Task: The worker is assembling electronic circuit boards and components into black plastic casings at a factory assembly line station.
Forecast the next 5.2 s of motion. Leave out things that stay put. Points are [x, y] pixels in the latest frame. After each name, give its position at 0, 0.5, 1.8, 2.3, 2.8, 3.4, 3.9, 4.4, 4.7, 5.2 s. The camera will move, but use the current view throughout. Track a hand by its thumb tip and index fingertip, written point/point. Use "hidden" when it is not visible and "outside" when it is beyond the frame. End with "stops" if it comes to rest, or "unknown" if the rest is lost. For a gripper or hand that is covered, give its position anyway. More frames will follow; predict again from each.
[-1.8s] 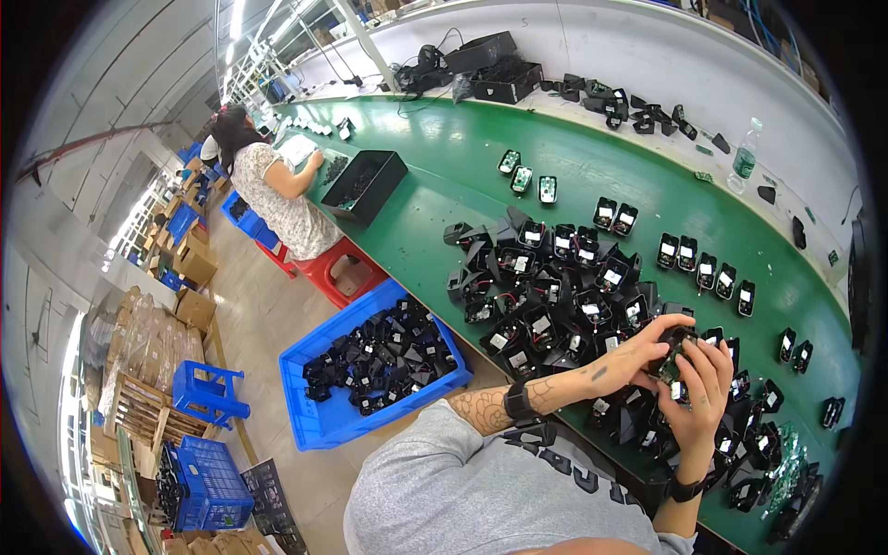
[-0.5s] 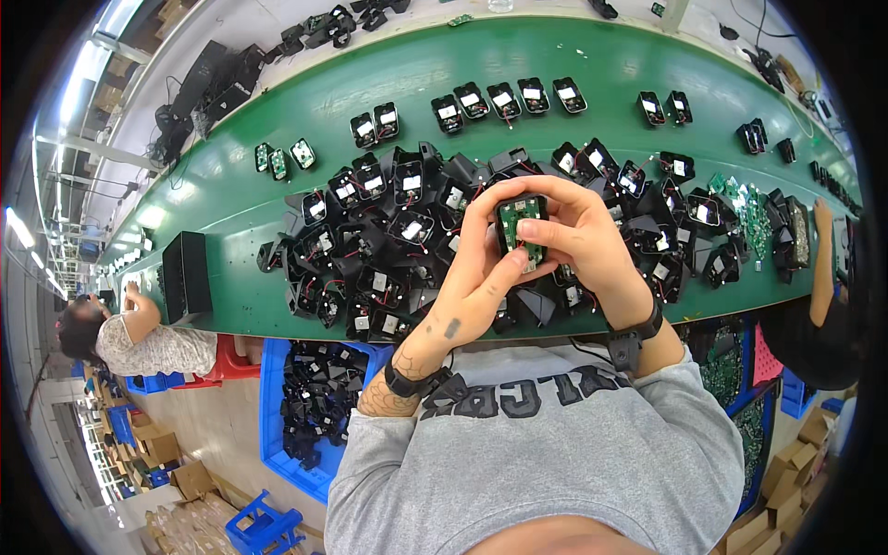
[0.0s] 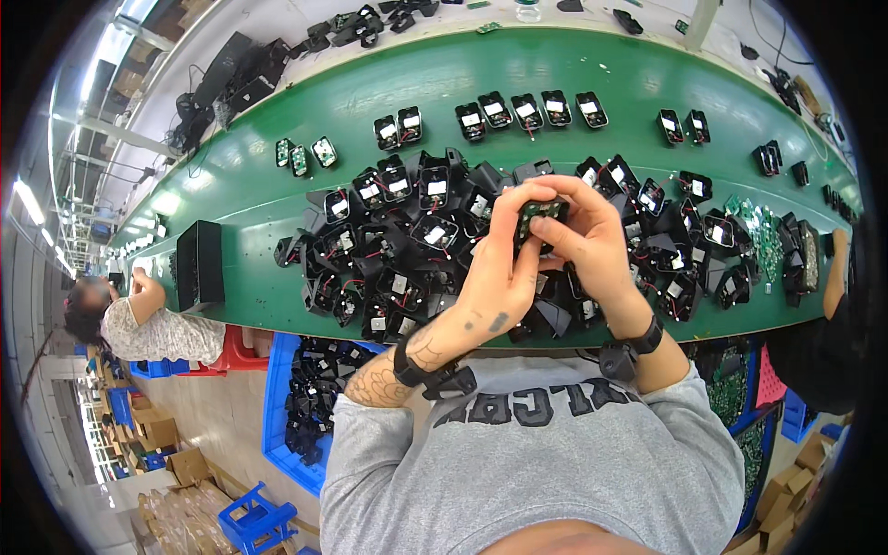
black casing with green circuit board: [541, 222] [341, 136] stops
bunch of black casings: [398, 129] [398, 129] [460, 107] [326, 166] [331, 426] [347, 400] hidden hidden hidden hidden
bunch of black casings: [529, 112] [529, 112] [498, 104] [403, 98] [349, 378] [368, 369] [375, 361] hidden hidden hidden
black casing with white label: hidden hidden hidden hidden hidden hidden hidden hidden [491, 144] [417, 124]
left hand: [532, 234]/[541, 186] [343, 140]/[329, 125] [478, 125]/[458, 89] [378, 163]/[326, 115] [348, 414]/[318, 414] [369, 394]/[347, 387] [371, 385]/[367, 381] [285, 337]/[265, 322] [311, 237]/[284, 219] [339, 206]/[312, 191]
right hand: [533, 225]/[530, 176] [608, 117]/[626, 80] [495, 113]/[496, 88] [407, 115]/[385, 81] [323, 388]/[325, 382] [345, 371]/[350, 373] [356, 354]/[367, 360] [357, 355]/[355, 337] [467, 130]/[486, 112] [409, 119]/[418, 123]

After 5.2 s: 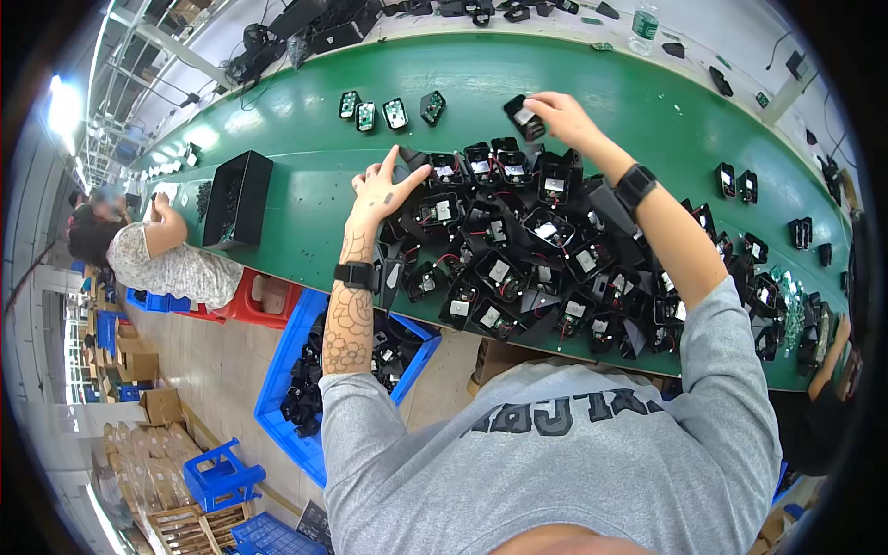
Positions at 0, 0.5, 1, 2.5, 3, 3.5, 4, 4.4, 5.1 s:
black casing with white label: [524, 117] [482, 143] [456, 155] [467, 133] [490, 115] [479, 99] [376, 349] [375, 340] hidden
black plastic casing: hidden hidden hidden [397, 233] [368, 242] [322, 248] [350, 385] [329, 372] hidden
left hand: [422, 175]/[389, 153] [446, 179]/[419, 148] [434, 187]/[429, 153] [433, 241]/[392, 220] [401, 242]/[371, 233] [337, 241]/[328, 245] [345, 375]/[341, 379] [341, 357]/[320, 365] [416, 212]/[381, 179]
right hand: [520, 109]/[522, 116] [470, 160]/[479, 138] [455, 191]/[450, 150] [455, 159]/[455, 125] [478, 124]/[477, 104] [480, 74]/[486, 72] [364, 353]/[370, 338] [368, 350]/[378, 334] [392, 172]/[402, 148]

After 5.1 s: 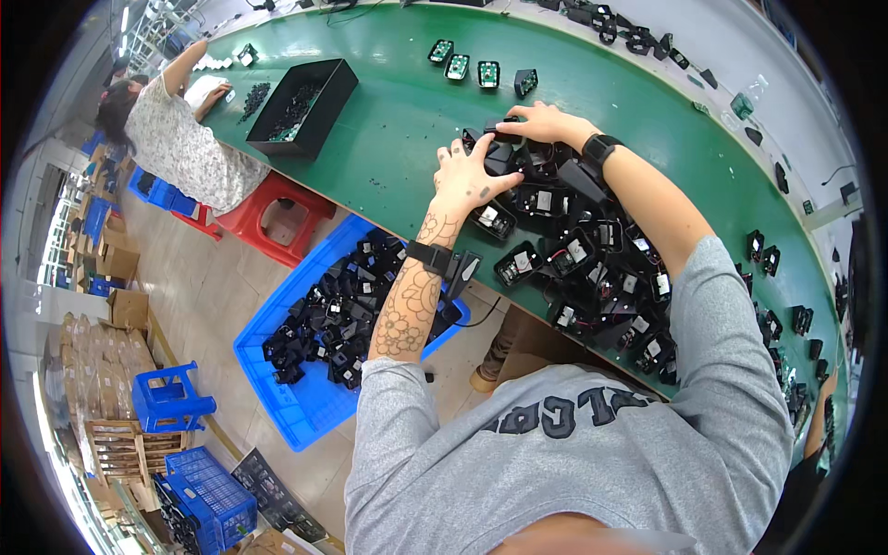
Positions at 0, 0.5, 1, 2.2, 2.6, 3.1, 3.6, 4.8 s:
bunch of black casings: [488, 150] [508, 132] [496, 117] [352, 331] [336, 307] hidden hidden hidden
black plastic casing: [516, 133] [539, 137] [532, 120] [398, 317] [404, 314] hidden hidden hidden
bunch of black casings: hidden hidden hidden hidden [509, 214] [509, 214] [515, 165] [446, 186]
black plastic casing: hidden hidden hidden hidden [519, 141] [519, 141] [533, 158] [501, 163]
left hand: [515, 181]/[486, 136] [526, 168]/[518, 136] [517, 140]/[511, 122] [349, 327]/[341, 329] [350, 301]/[331, 299] [530, 231]/[509, 161] [524, 206]/[511, 133] [452, 161]/[432, 157]
right hand: [499, 133]/[508, 116] [539, 157]/[519, 119] [518, 138]/[519, 115] [388, 330]/[383, 320] [398, 319]/[405, 312] [534, 181]/[516, 116] [527, 182]/[522, 141] [525, 177]/[518, 155]

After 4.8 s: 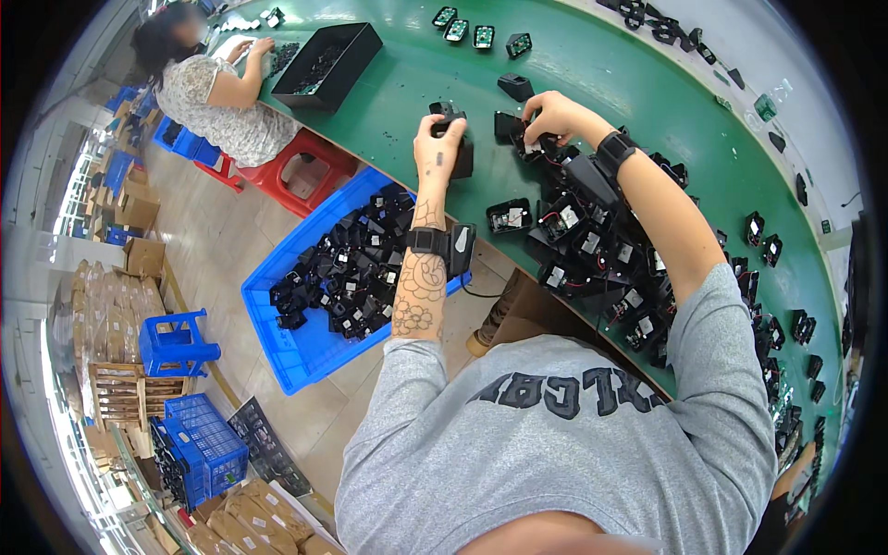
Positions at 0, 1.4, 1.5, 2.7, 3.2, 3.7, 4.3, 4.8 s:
black plastic casing: [515, 87] [515, 87] [515, 87] [618, 93] [645, 140] [660, 161] [689, 157] [689, 160]
bunch of black casings: hidden hidden hidden [591, 199] [590, 208] [594, 216] [568, 175] [533, 121]
left hand: [464, 122]/[448, 117] [395, 221]/[372, 199] [424, 218]/[404, 190] [553, 146]/[541, 113] [601, 253]/[618, 193] [596, 255]/[610, 191] [572, 186]/[583, 149] [566, 126]/[542, 96]
right hand: [534, 143]/[531, 124] [384, 193]/[391, 188] [401, 161]/[403, 151] [612, 90]/[597, 68] [638, 150]/[624, 116] [654, 177]/[642, 140] [682, 169]/[675, 136] [694, 161]/[687, 126]

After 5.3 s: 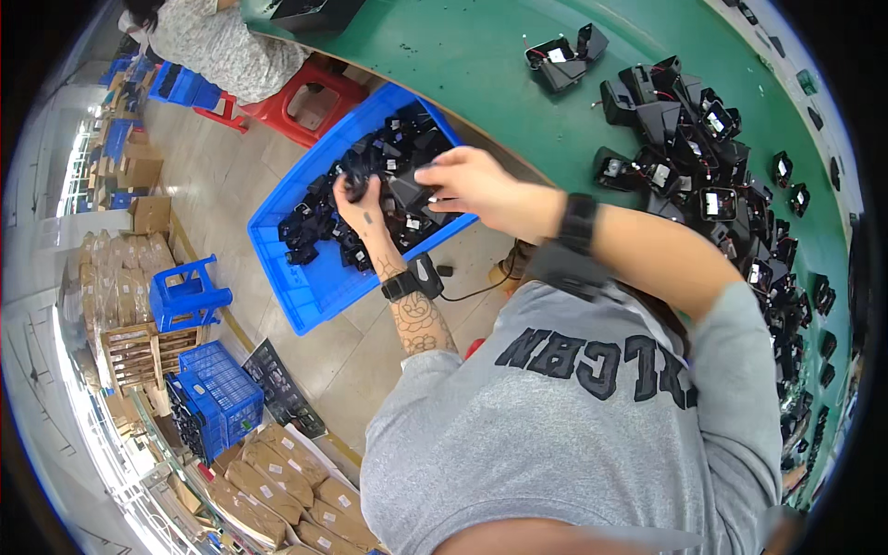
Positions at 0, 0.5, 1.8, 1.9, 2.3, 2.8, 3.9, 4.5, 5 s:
black plastic casing: [411, 189] [448, 199] hidden hidden hidden hidden hidden hidden hidden
bunch of black casings: [357, 178] [374, 199] hidden hidden hidden hidden hidden hidden hidden
bunch of black casings: [559, 64] [559, 64] [435, 69] [379, 120] [374, 215] hidden hidden hidden hidden
black plastic casing: hidden [610, 107] [583, 124] [578, 120] [553, 105] [524, 74] [381, 144] [377, 185] hidden
bunch of black casings: hidden [632, 85] [606, 65] [598, 59] [559, 74] [544, 51] [509, 68] [441, 179] hidden
left hand: [373, 177]/[347, 174] [390, 210]/[355, 195] [448, 71]/[424, 48] [391, 111]/[364, 96] [385, 212]/[362, 209] [415, 161]/[388, 148] [400, 135]/[381, 137] [386, 191]/[355, 189] [654, 100]/[673, 44]
right hand: [419, 173]/[428, 165] [452, 231]/[453, 217] [603, 134]/[596, 79] [599, 128]/[595, 85] [563, 115]/[559, 87] [539, 84]/[536, 57] [485, 48]/[492, 40] [428, 175]/[427, 181] [701, 98]/[715, 63]

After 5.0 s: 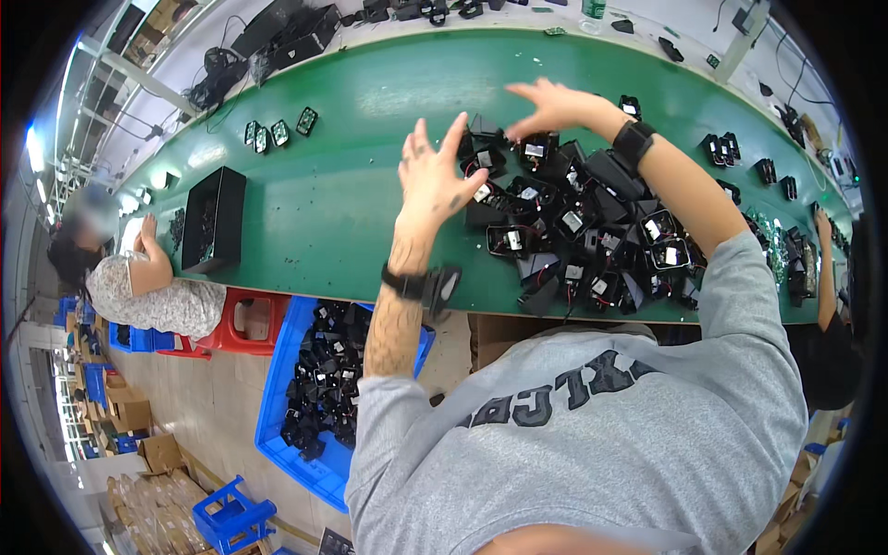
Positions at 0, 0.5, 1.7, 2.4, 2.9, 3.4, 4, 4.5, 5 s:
black plastic casing: [491, 150] [507, 144] [368, 348] hidden hidden hidden hidden hidden hidden
bunch of black casings: [486, 204] [486, 204] [486, 204] [513, 202] [502, 198] [462, 205] [292, 371] [349, 414] hidden
bunch of black casings: hidden hidden [526, 191] [547, 178] [514, 161] [485, 174] [397, 201] [373, 358] hidden
left hand: [477, 177]/[461, 118] [456, 173]/[455, 146] [349, 354]/[325, 352] [518, 233]/[529, 169] [498, 222]/[503, 173] [450, 230]/[458, 190] [310, 365]/[290, 369] [359, 412]/[335, 419] [333, 380]/[295, 387]
right hand: [511, 140]/[508, 92] [511, 180]/[490, 144] [367, 358]/[375, 351] [565, 206]/[536, 155] [543, 185]/[506, 141] [507, 182]/[501, 164] [384, 208]/[386, 215] [372, 361]/[375, 351] [402, 376]/[395, 353]

